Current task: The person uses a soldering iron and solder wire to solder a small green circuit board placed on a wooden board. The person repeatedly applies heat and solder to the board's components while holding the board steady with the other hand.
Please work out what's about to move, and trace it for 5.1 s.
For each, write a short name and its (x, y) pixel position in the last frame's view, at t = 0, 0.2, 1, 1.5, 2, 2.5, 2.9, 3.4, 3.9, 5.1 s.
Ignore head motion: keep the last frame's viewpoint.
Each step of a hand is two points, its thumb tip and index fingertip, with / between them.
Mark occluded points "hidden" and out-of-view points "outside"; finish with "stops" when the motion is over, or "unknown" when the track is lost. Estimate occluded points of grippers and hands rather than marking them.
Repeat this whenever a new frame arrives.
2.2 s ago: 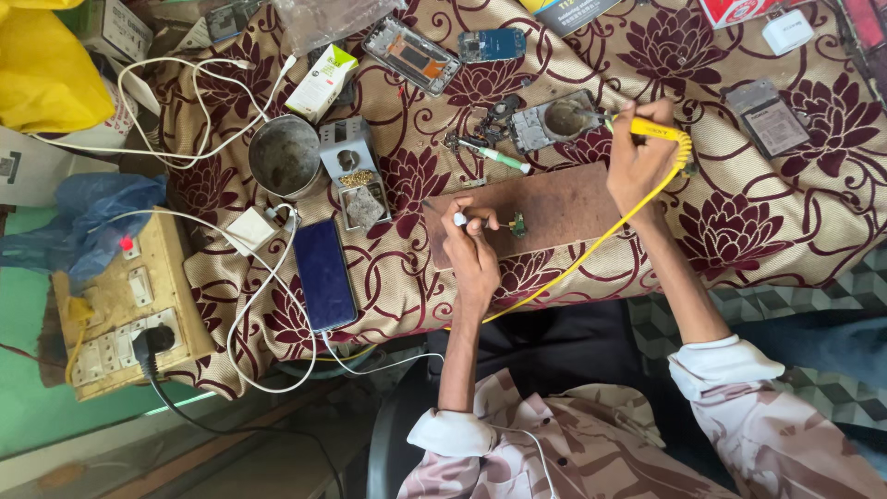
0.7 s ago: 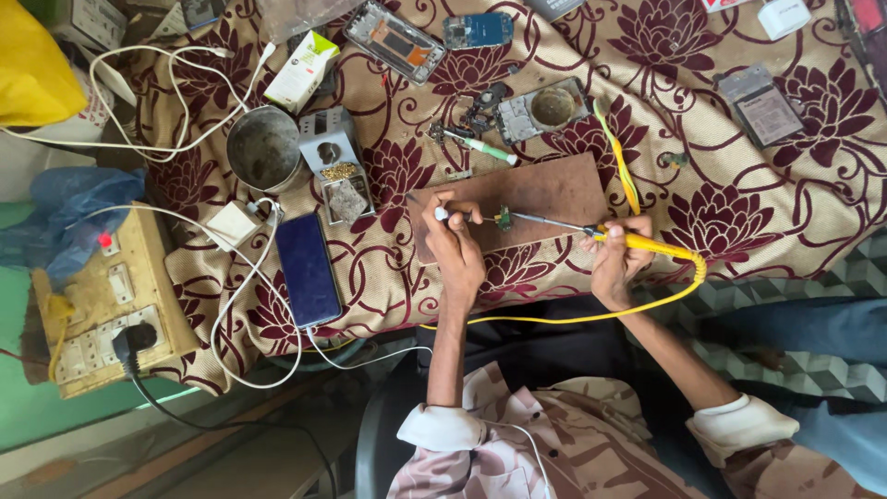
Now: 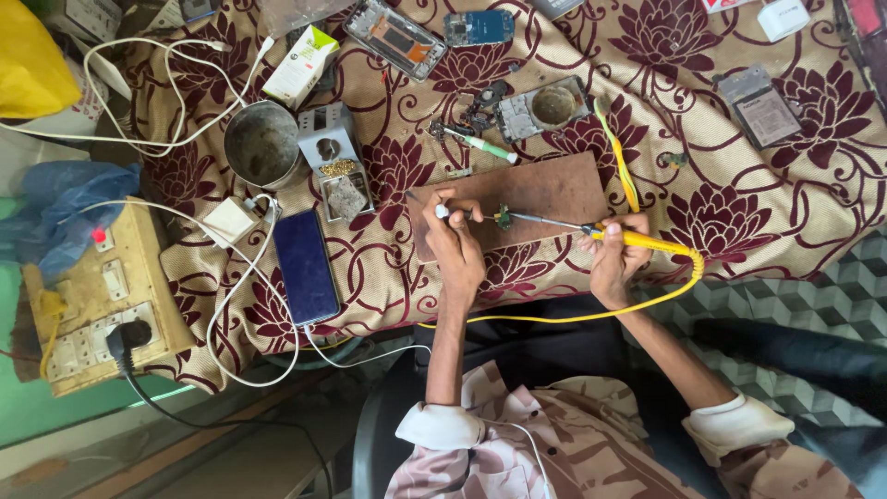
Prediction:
yellow soldering iron: (604, 234) (605, 235) (607, 232) (605, 232) (593, 243) (630, 196) (618, 116) (627, 117) (625, 204) (594, 241)
right hand: (614, 227)/(612, 227) (615, 227)/(613, 226) (617, 227)/(616, 226) (612, 225)/(614, 227) (597, 236)/(606, 238) (640, 195)/(647, 194) (612, 106)/(618, 117) (624, 103)/(631, 122) (645, 192)/(638, 196) (602, 234)/(600, 229)

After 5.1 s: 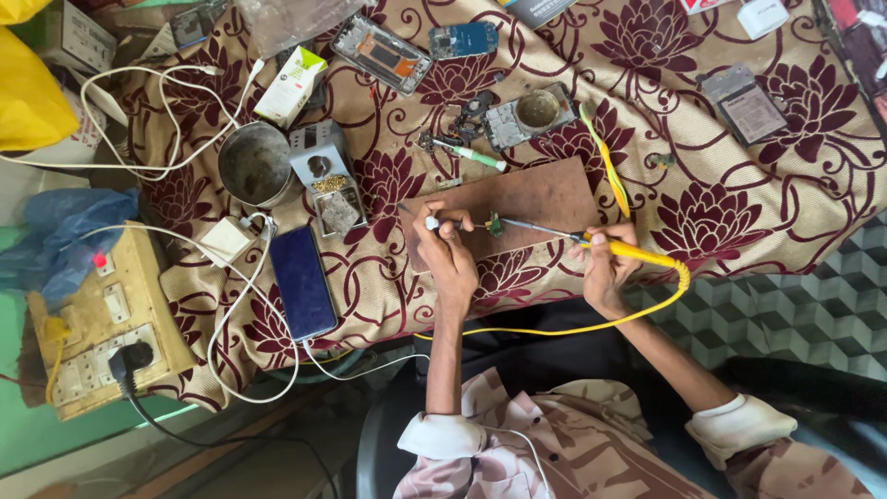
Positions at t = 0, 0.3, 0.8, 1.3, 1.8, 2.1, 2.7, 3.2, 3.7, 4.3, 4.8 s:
left hand: (443, 219)/(442, 202) (444, 219)/(442, 201) (443, 218)/(444, 200) (442, 221)/(441, 203) (433, 226)/(434, 204) (433, 219)/(435, 200) (428, 220)/(433, 205) (422, 223)/(434, 207) (423, 222)/(433, 213) (433, 223)/(442, 209) (439, 225)/(446, 215)

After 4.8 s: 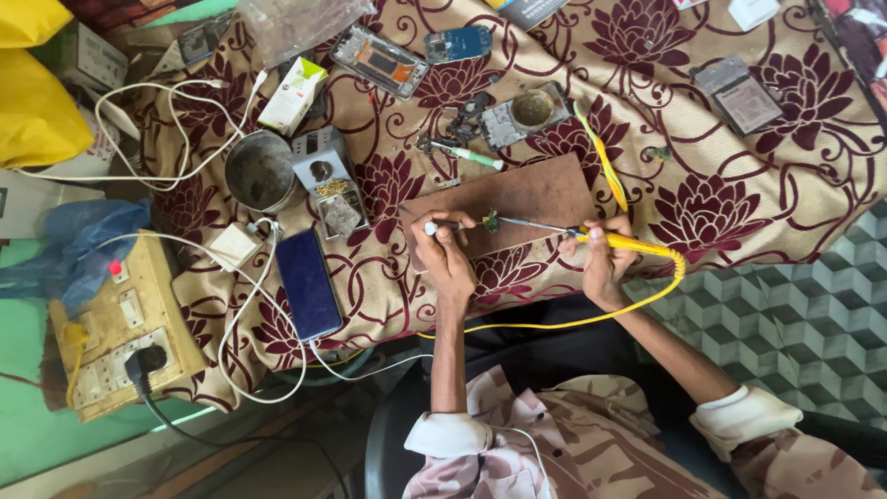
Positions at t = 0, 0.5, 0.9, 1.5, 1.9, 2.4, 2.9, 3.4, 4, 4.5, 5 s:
yellow soldering iron: (588, 236) (594, 236) (593, 236) (589, 239) (588, 238) (582, 243) (562, 248) (528, 206) (537, 193) (526, 203) (532, 200)
right hand: (593, 229)/(591, 226) (601, 228)/(598, 222) (599, 229)/(598, 225) (593, 233)/(593, 230) (592, 233)/(592, 230) (585, 236)/(590, 239) (549, 244)/(544, 236) (512, 189)/(538, 212) (513, 177)/(540, 198) (504, 185)/(530, 206) (514, 183)/(539, 204)

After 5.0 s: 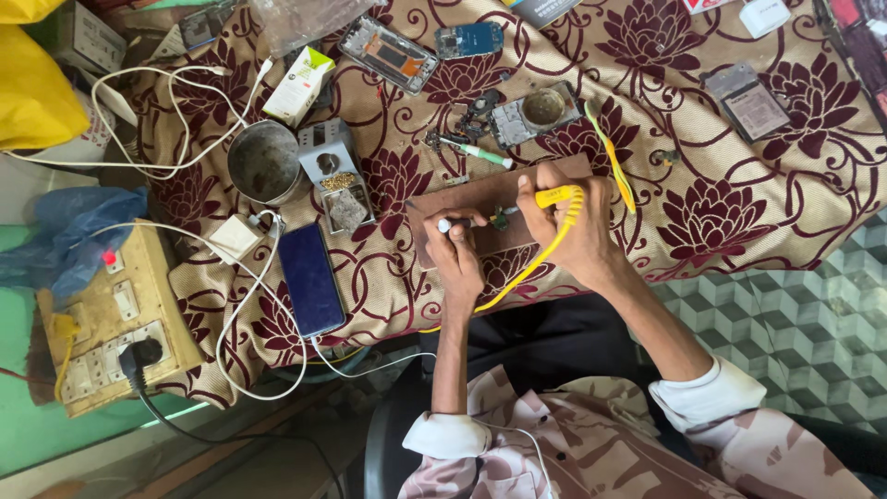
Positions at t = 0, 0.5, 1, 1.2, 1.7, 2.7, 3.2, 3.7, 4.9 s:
yellow soldering iron: (539, 200) (546, 200) (563, 207) (621, 179) (603, 125) (616, 162) (620, 224) (600, 238) (603, 233)
right hand: (522, 183)/(546, 204) (527, 190)/(541, 209) (554, 194)/(571, 214) (620, 162)/(624, 175) (596, 110)/(599, 124) (609, 163)/(612, 155) (626, 221)/(622, 215) (608, 239)/(609, 234) (611, 230)/(612, 226)

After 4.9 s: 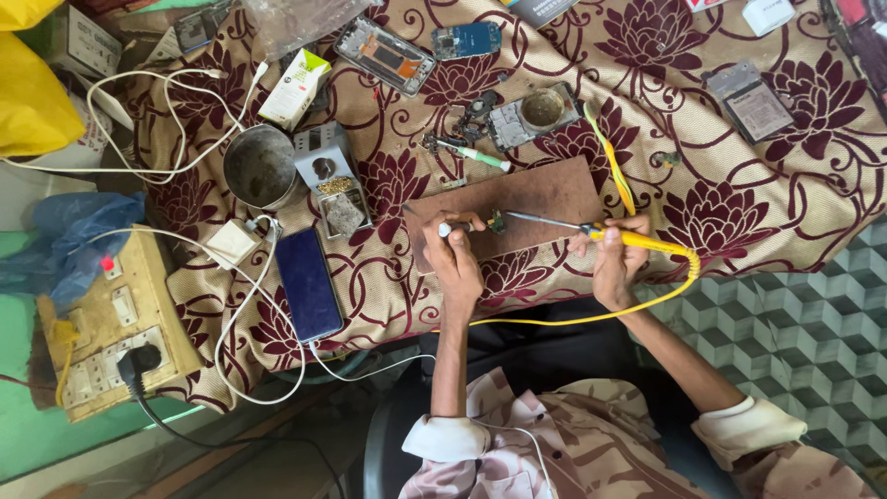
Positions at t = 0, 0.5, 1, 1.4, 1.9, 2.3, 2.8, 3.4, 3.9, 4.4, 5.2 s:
left hand: (455, 227)/(458, 217) (454, 229)/(455, 215) (453, 230)/(456, 217) (454, 229)/(454, 217) (449, 229)/(453, 215) (438, 226)/(442, 210) (436, 226)/(445, 213) (438, 226)/(448, 211) stops

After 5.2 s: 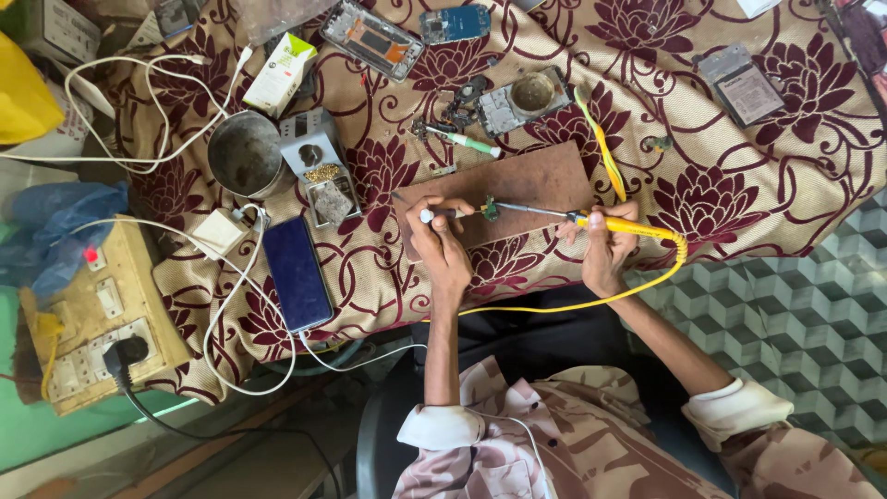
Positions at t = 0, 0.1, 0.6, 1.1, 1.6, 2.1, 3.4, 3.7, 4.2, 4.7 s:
yellow soldering iron: (589, 220) (587, 221) (583, 229) (573, 197) (556, 184) (599, 216) (587, 227) (585, 224) stops
right hand: (594, 214)/(599, 216) (591, 215)/(598, 217) (586, 222)/(595, 222) (575, 180)/(590, 201) (545, 181)/(563, 196) (606, 214)/(610, 205) (591, 220)/(596, 215) (588, 216)/(593, 215) (582, 219)/(590, 216) (581, 213)/(588, 217)

